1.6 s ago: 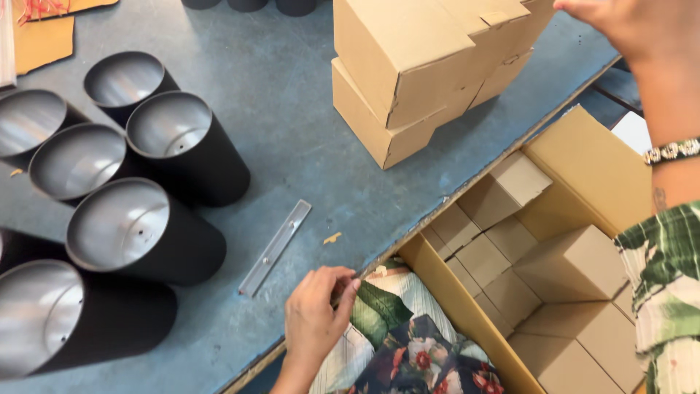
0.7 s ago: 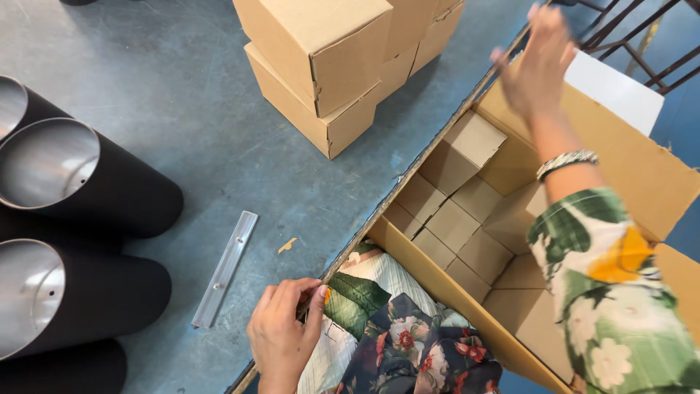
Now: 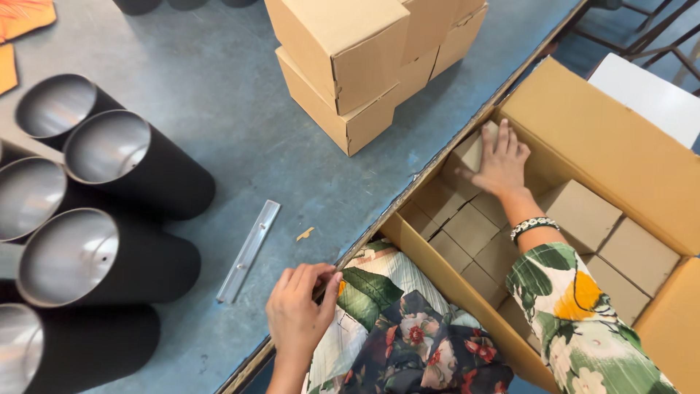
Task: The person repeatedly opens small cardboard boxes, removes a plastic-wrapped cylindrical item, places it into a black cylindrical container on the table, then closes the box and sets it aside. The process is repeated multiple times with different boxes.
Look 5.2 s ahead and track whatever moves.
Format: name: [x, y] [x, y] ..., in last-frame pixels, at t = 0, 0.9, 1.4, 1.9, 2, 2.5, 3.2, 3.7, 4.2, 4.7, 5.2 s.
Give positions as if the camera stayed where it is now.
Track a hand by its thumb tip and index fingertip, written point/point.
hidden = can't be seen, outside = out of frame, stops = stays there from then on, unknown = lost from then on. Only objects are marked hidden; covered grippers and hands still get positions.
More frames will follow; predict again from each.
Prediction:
small cardboard box: [468, 162] [429, 333] [396, 331] [390, 339] [395, 351] [402, 377] [401, 368] [412, 372] [421, 388] [410, 393] [399, 388]
left hand: [339, 277]/[328, 275] [469, 374]/[459, 290] [383, 343]/[367, 267] [378, 350]/[365, 268] [379, 350]/[370, 271] [395, 359]/[386, 311] [353, 358]/[361, 373] [389, 364]/[384, 383] [388, 371]/[383, 369] [385, 372]/[383, 340] [378, 381]/[383, 336]
right hand: [444, 167]/[481, 104] [477, 306]/[466, 250] [447, 387]/[405, 304] [442, 322]/[361, 323] [442, 349]/[363, 320] outside/[378, 340] outside/[384, 369] outside/[410, 374] outside outside outside/[433, 364]

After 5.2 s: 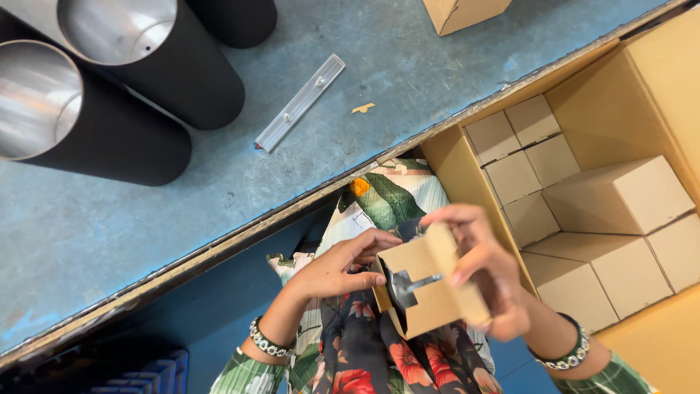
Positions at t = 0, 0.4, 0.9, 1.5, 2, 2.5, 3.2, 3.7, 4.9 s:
small cardboard box: [424, 287] [434, 268] [423, 278] [421, 270] [413, 267] [398, 274] [386, 278] [379, 269] [403, 242]
black metal cylinder: hidden hidden [410, 269] [416, 264] [411, 260] [396, 274] [387, 283] [377, 261] [128, 203]
clear plastic bag: hidden hidden [411, 263] [412, 259] [408, 258] [395, 271] [377, 283] [374, 251] [374, 233]
left hand: [384, 280]/[398, 245] [412, 271]/[414, 232] [397, 226]/[407, 222] [417, 328]/[445, 323] [398, 314]/[408, 303] [364, 287]/[367, 282] [372, 295]/[388, 275] [391, 297]/[359, 286] [163, 228]/[147, 218]
right hand: [480, 324]/[455, 280] [536, 246]/[504, 202] [447, 325]/[432, 286] [437, 306]/[431, 257] [430, 304]/[423, 265] [417, 312]/[412, 278] [405, 319]/[397, 281] [392, 314]/[391, 250] [409, 285]/[422, 226]

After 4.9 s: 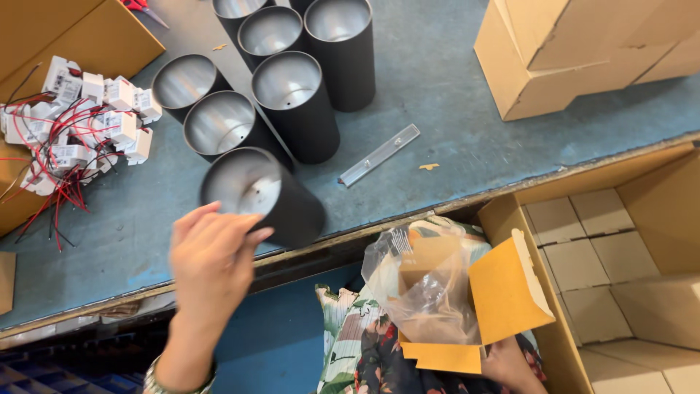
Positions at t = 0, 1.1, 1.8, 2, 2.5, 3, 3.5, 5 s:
small cardboard box: [448, 306] [449, 317] [437, 319] [444, 323] [468, 327] [470, 324] [476, 339] [465, 342]
black metal cylinder: [262, 197] [197, 121] stops
clear plastic bag: [421, 290] [446, 311] [449, 344] [450, 352] [461, 331] hidden hidden hidden
left hand: [264, 228]/[257, 217] [427, 348]/[466, 262] [451, 349]/[455, 342] [431, 347]/[450, 324] [440, 381]/[441, 261] [459, 331]/[461, 306] [435, 332]/[435, 319] [457, 331]/[457, 306]
right hand: [449, 354]/[471, 295] [445, 361]/[461, 300] [467, 380]/[472, 273] [464, 372]/[480, 275] [497, 366]/[530, 272] [522, 367]/[522, 286] [469, 376]/[470, 324] [456, 388]/[447, 284]

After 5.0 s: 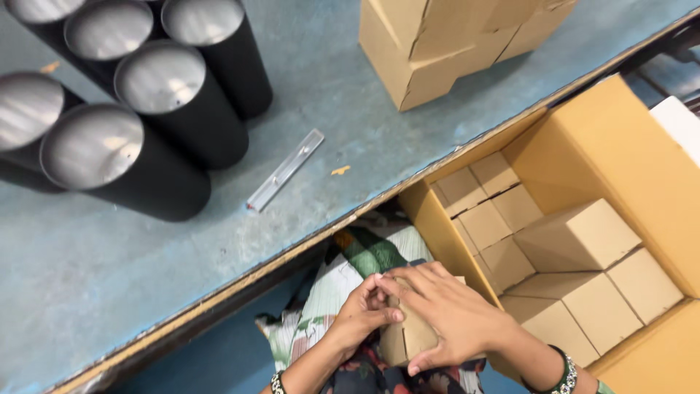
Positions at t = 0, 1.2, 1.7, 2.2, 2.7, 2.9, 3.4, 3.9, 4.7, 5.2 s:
small cardboard box: [577, 238] [577, 238] [577, 238] [566, 237] [546, 239] [473, 270] [429, 317] [399, 315] [398, 306] [408, 306]
left hand: [402, 316]/[396, 292] [351, 213]/[341, 209] [339, 222]/[331, 217] [335, 219]/[328, 215] [437, 320]/[438, 277] [470, 333]/[513, 290] [392, 320]/[423, 259] [399, 302]/[394, 263] [348, 301]/[354, 315] [392, 302]/[389, 264]

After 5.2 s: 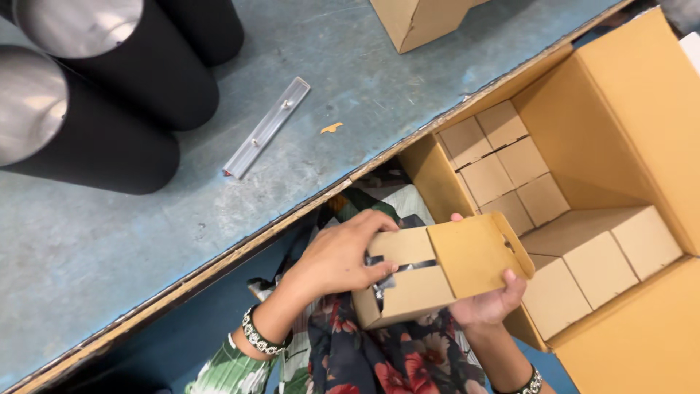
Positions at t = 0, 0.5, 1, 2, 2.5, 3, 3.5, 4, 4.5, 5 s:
small cardboard box: [410, 276] [403, 289] [405, 277] [353, 299] [381, 280] [379, 273] [360, 275] [338, 288] [374, 282] [375, 252]
black metal cylinder: hidden [390, 281] [395, 266] [383, 274] [376, 278] [379, 270] [355, 264] [324, 264] [268, 264] outside
clear plastic bag: hidden [390, 274] [393, 262] [380, 273] [369, 281] [374, 271] [345, 250] [355, 272] [364, 290] [358, 243]
left hand: [391, 268]/[387, 229] [372, 224]/[377, 214] [401, 337]/[396, 296] [353, 311]/[357, 298] [339, 338]/[339, 333] [371, 310]/[402, 272] [375, 314]/[361, 300] [365, 307]/[376, 292] [256, 341]/[234, 317] outside
right hand: [514, 266]/[484, 213] [420, 339]/[433, 250] [411, 336]/[404, 268] [382, 336]/[372, 237] [408, 326]/[400, 247] [399, 321]/[393, 259] [385, 324]/[393, 234] [363, 329]/[355, 239] [395, 312]/[398, 222] [399, 289]/[399, 216]

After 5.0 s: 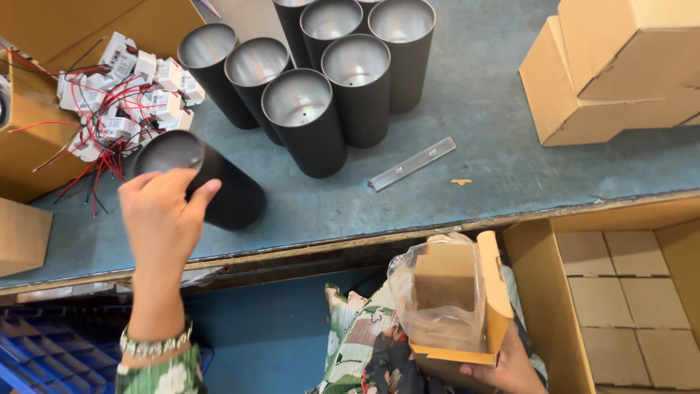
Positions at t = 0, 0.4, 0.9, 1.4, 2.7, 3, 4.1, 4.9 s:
small cardboard box: [454, 312] [463, 309] [456, 316] [487, 336] [473, 349] [474, 353] [470, 353] [508, 366]
black metal cylinder: [210, 184] [219, 101] [250, 90] stops
clear plastic bag: [435, 301] [450, 298] [439, 303] [486, 353] hidden hidden hidden hidden
left hand: [218, 185]/[197, 176] [238, 92]/[221, 77] [248, 90]/[216, 50] [474, 372]/[486, 360] [447, 355]/[448, 334] [434, 329]/[452, 331] [457, 339]/[466, 300] [436, 272]/[440, 257]
right hand: [461, 366]/[486, 295] [458, 362]/[474, 292] [456, 373]/[486, 303] outside/[514, 309] outside/[473, 335] [463, 388]/[465, 298] outside/[460, 289] outside/[511, 312]

